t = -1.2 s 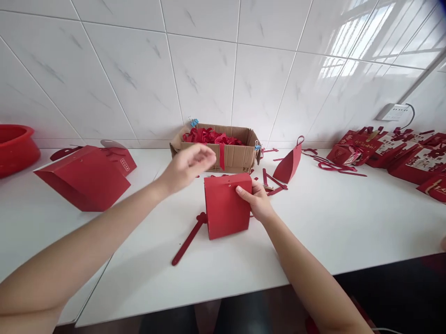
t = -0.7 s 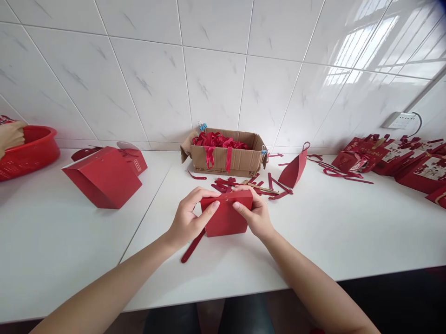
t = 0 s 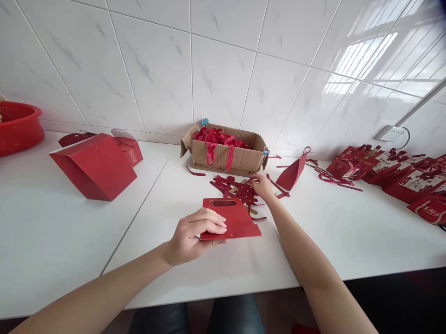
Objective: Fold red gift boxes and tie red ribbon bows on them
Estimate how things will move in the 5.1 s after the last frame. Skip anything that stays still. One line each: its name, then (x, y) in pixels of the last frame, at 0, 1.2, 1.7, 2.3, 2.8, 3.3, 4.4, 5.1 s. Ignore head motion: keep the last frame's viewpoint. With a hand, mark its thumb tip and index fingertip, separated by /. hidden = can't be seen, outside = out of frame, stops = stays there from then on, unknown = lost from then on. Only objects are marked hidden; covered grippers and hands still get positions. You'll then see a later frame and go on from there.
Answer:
red gift box: (230, 220) (230, 220) (230, 221) (230, 221) (229, 221) (220, 212) (206, 221) (216, 213)
dark red handle strap: hidden hidden hidden hidden (233, 178) (231, 179) (203, 258) (207, 252)
left hand: (227, 241)/(226, 237) (226, 243)/(226, 237) (227, 243)/(228, 238) (227, 244)/(227, 238) (226, 244)/(225, 239) (218, 228)/(220, 225) (207, 208)/(204, 209) (213, 221)/(212, 220)
right hand: (254, 181)/(249, 177) (243, 185)/(239, 187) (240, 189)/(240, 188) (238, 192)/(240, 188) (241, 182)/(243, 180) (239, 187)/(237, 183) (228, 216)/(218, 221) (223, 222)/(213, 231)

